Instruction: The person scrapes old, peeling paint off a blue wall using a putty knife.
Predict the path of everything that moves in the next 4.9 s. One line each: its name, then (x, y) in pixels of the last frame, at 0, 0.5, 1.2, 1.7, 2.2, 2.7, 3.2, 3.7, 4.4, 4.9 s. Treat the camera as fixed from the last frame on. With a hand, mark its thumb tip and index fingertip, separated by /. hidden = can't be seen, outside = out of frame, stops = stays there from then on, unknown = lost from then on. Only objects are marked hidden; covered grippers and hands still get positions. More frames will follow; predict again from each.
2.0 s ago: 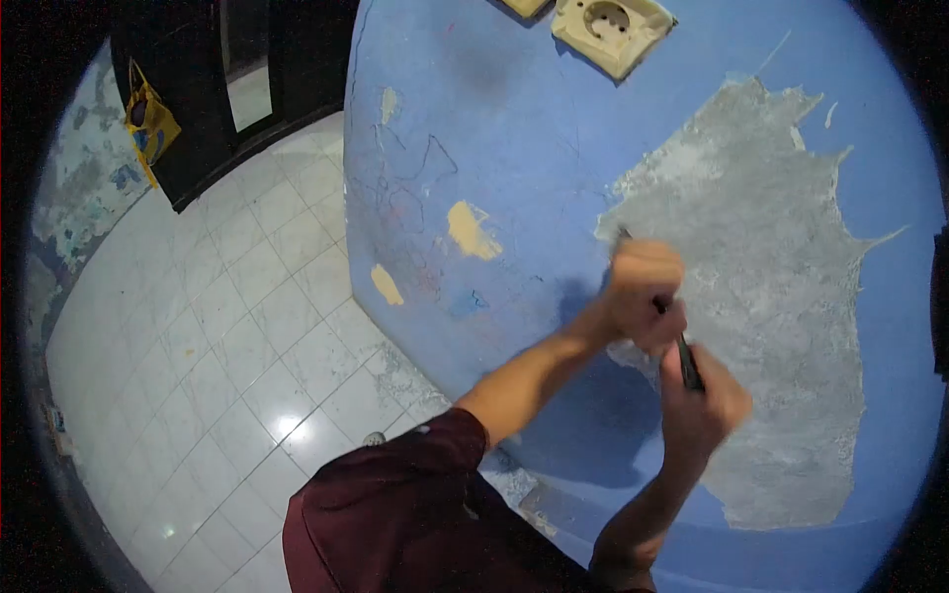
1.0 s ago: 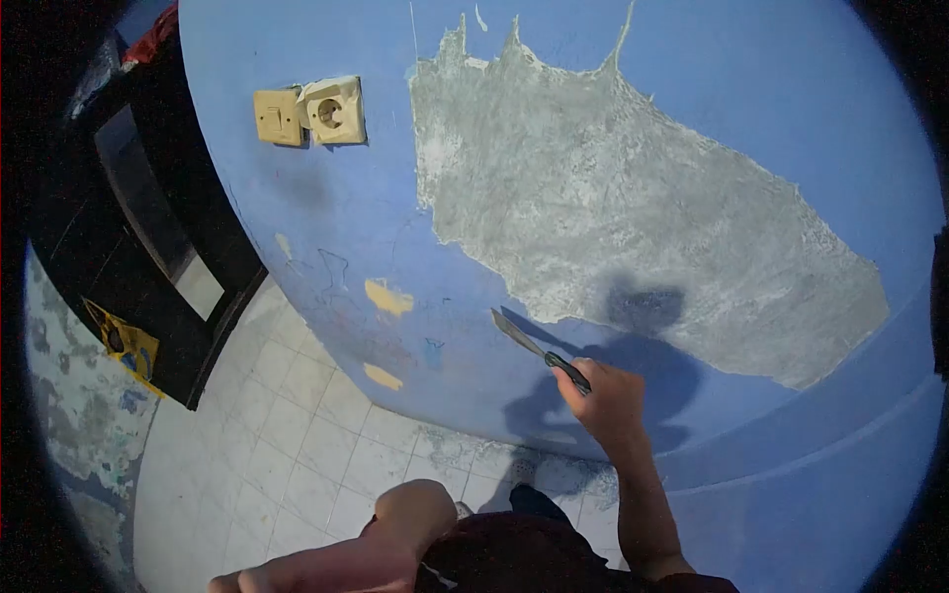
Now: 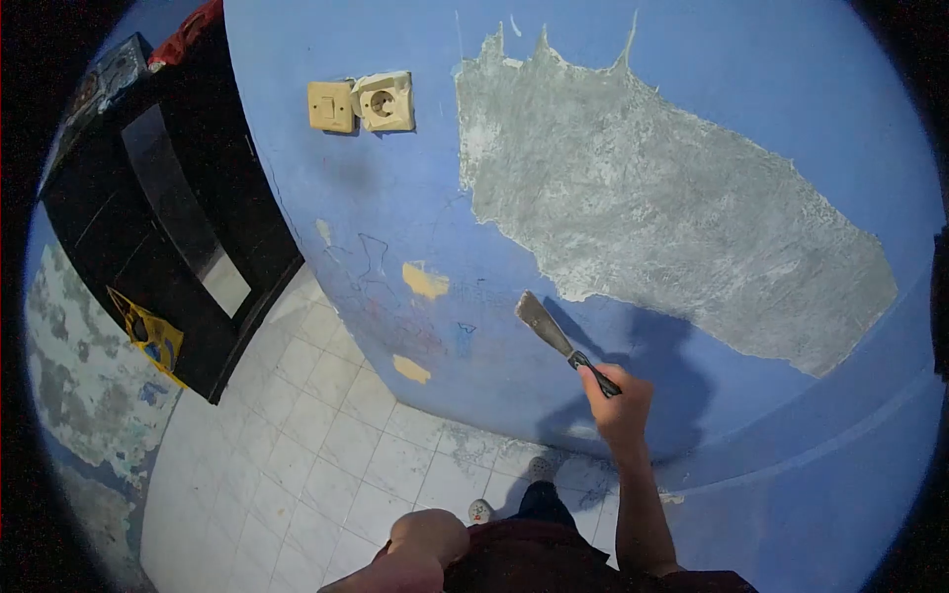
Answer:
putty knife with black handle: (566, 347) (552, 316) (566, 156) (557, 147) (558, 145) (559, 144) (569, 150) (574, 151) (575, 156) (493, 109)
right hand: (587, 369)/(591, 374) (572, 370)/(577, 355) (590, 139)/(584, 103) (578, 122)/(580, 81) (578, 120)/(581, 79) (578, 118)/(582, 77) (581, 120)/(579, 76) (579, 122)/(583, 82) (582, 122)/(582, 82) (556, 512)/(562, 501)

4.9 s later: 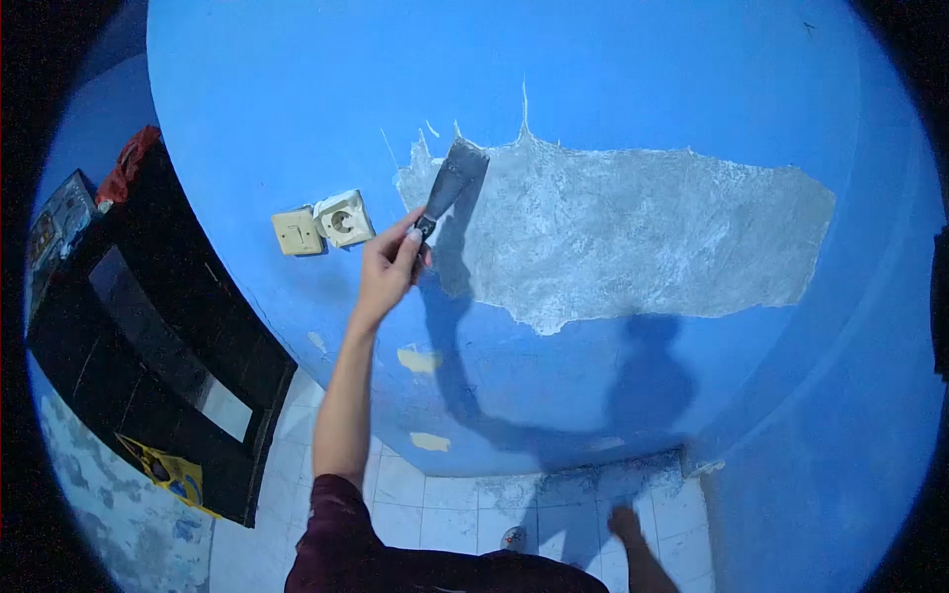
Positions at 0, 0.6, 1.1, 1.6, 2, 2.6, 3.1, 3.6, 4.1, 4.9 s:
putty knife with black handle: (436, 208) (444, 177) (485, 239) (498, 222) (494, 224) (492, 224) (484, 223) (482, 223) (484, 222) (507, 223)
left hand: (419, 234)/(426, 207) (416, 201)/(431, 173) (473, 257)/(486, 268) (503, 246)/(489, 214) (496, 241)/(493, 215) (489, 241)/(488, 218) (479, 238)/(478, 213) (477, 238)/(476, 211) (480, 238)/(476, 208) (510, 237)/(499, 213)
right hand: (607, 517)/(609, 505) (605, 575)/(610, 578) (582, 397)/(590, 370) (509, 201)/(496, 164) (498, 195)/(505, 163) (501, 199)/(496, 164) (495, 195)/(493, 159) (495, 192)/(491, 160) (495, 191)/(488, 159) (509, 186)/(498, 157)

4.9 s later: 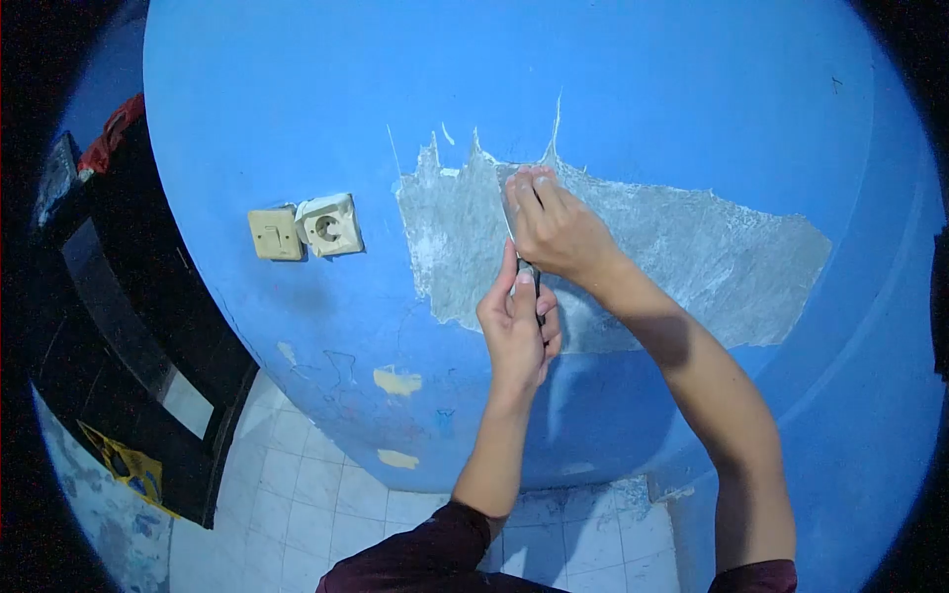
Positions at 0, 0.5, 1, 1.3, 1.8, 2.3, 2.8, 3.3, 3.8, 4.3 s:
putty knife with black handle: (523, 254) (424, 222) (436, 182) (446, 177) (519, 257) (539, 250) (553, 250) stops
left hand: (529, 272)/(514, 241) (405, 242)/(418, 245) (413, 185)/(412, 202) (418, 183)/(412, 202) (518, 278)/(532, 287) (545, 266)/(560, 282) (561, 260)/(579, 273) (558, 267)/(572, 280) (566, 255)/(579, 272) (539, 247)/(555, 272)
right hand: (529, 212)/(521, 178) (561, 502)/(565, 487) outside (580, 592)/(586, 586) (571, 325)/(584, 279) (545, 221)/(536, 183) (556, 211)/(541, 180) (547, 223)/(547, 205) (549, 207)/(541, 185) (548, 217)/(538, 192)

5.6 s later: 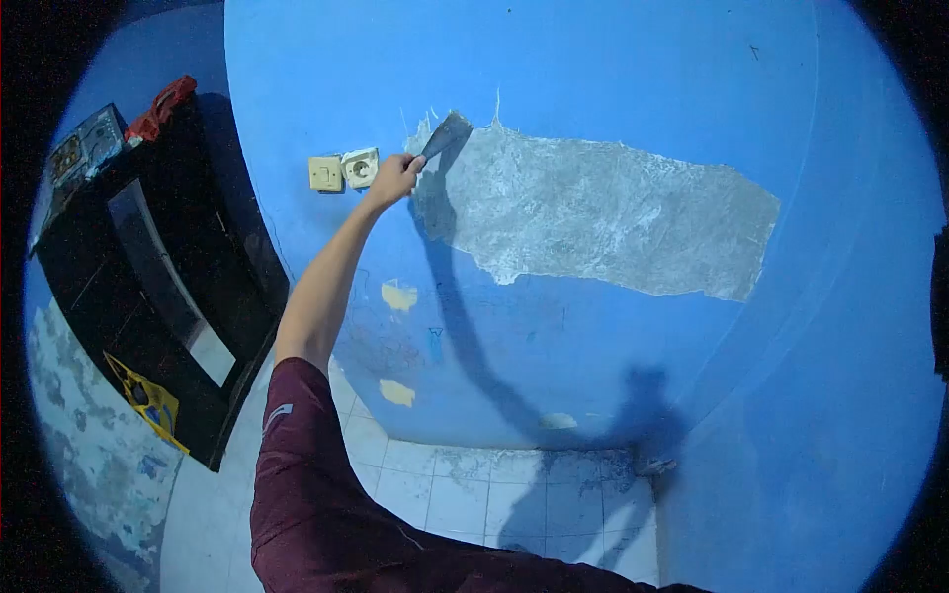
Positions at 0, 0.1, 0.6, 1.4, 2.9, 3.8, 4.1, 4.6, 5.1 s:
putty knife with black handle: (429, 151) (428, 149) (433, 141) (434, 129) (441, 171) stops
left hand: (422, 158)/(416, 174) (424, 153)/(413, 167) (426, 147)/(413, 155) (426, 136)/(411, 140) (437, 181)/(447, 182) (432, 174)/(441, 155) (441, 181)/(448, 161) (440, 179)/(444, 158) (438, 173)/(442, 152)
right hand: (596, 547)/(597, 544) (596, 551)/(596, 549) (597, 568)/(595, 565) (581, 582)/(579, 580) (506, 260)/(520, 228) (443, 159)/(451, 151) (453, 160)/(453, 137) stops

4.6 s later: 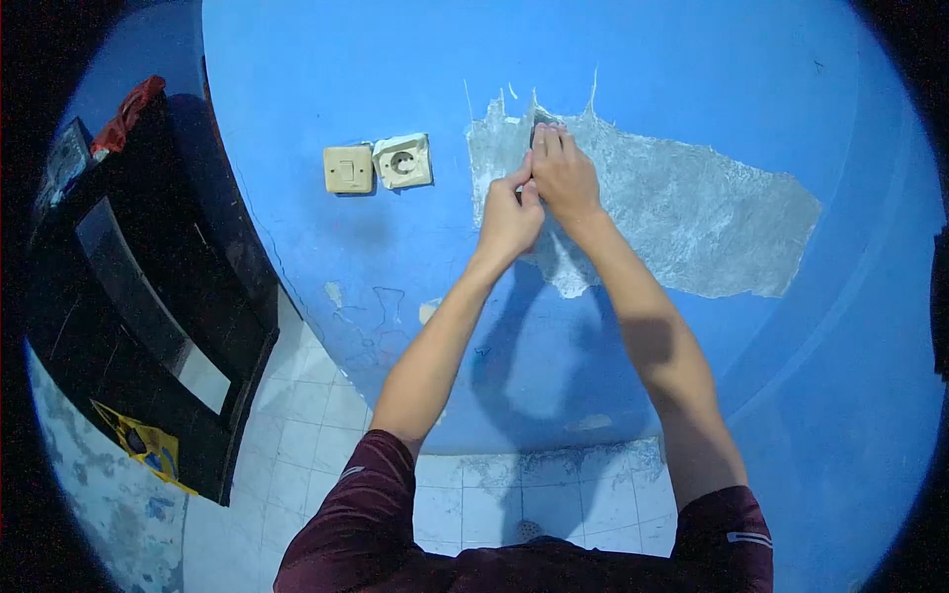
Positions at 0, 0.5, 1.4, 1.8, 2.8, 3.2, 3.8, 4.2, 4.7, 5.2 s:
putty knife with black handle: (529, 170) (535, 168) (529, 171) (534, 172) (531, 170) (534, 171) (481, 136) (502, 123) (530, 169) (530, 168)
left hand: (533, 181)/(533, 152) (541, 175)/(538, 145) (530, 189)/(531, 162) (541, 183)/(539, 157) (533, 174)/(533, 147) (532, 183)/(531, 157) (471, 141)/(474, 138) (491, 126)/(492, 120) (527, 175)/(530, 192) (535, 172)/(542, 194)
right hand: (538, 153)/(544, 129) (541, 156)/(545, 132) (538, 156)/(546, 130) (542, 150)/(551, 129) (537, 153)/(543, 133) (541, 156)/(546, 132) (599, 554)/(601, 547) (596, 552)/(596, 550) (582, 343)/(598, 317) (541, 154)/(549, 127)

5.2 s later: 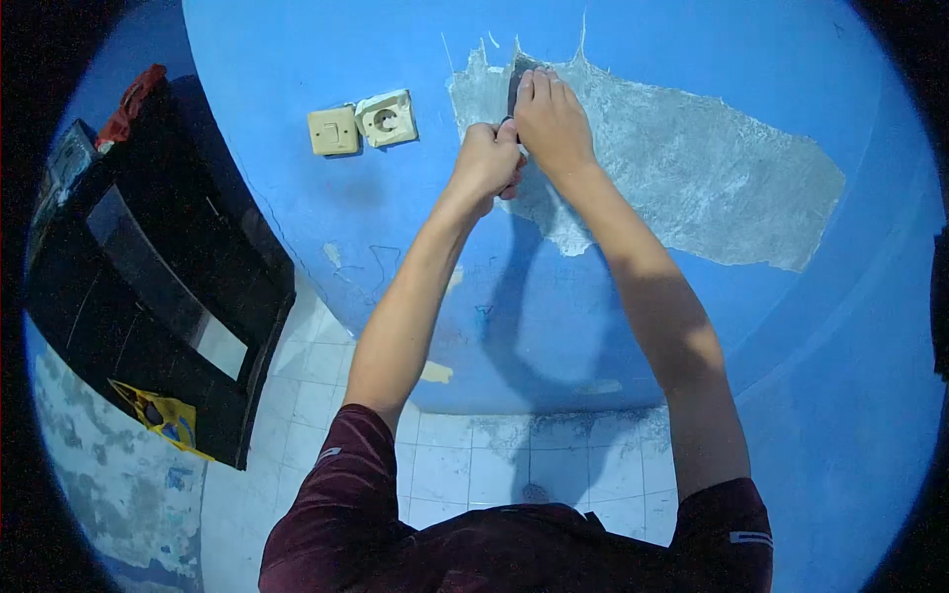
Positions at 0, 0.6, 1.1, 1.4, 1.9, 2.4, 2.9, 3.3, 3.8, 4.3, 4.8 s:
putty knife with black handle: (512, 117) (499, 110) (516, 116) (504, 113) (479, 99) (464, 64) (477, 71) (483, 72) (494, 90) (496, 98) (498, 107)
left hand: (515, 120)/(526, 143) (500, 112)/(506, 140) (516, 127)/(527, 150) (506, 124)/(515, 148) (469, 107)/(467, 134) (450, 65)/(432, 88) (470, 77)/(446, 99) (481, 78)/(455, 94) (493, 100)/(465, 103) (497, 111)/(468, 121) (505, 116)/(478, 122)
right hand: (525, 103)/(532, 74) (516, 102)/(530, 88) (528, 100)/(538, 79) (519, 99)/(533, 78) (544, 188)/(539, 160) (591, 548)/(595, 549) (590, 531)/(589, 530) (588, 550)/(582, 548) (657, 532)/(596, 512) (804, 530)/(726, 530) (786, 472)/(736, 415)

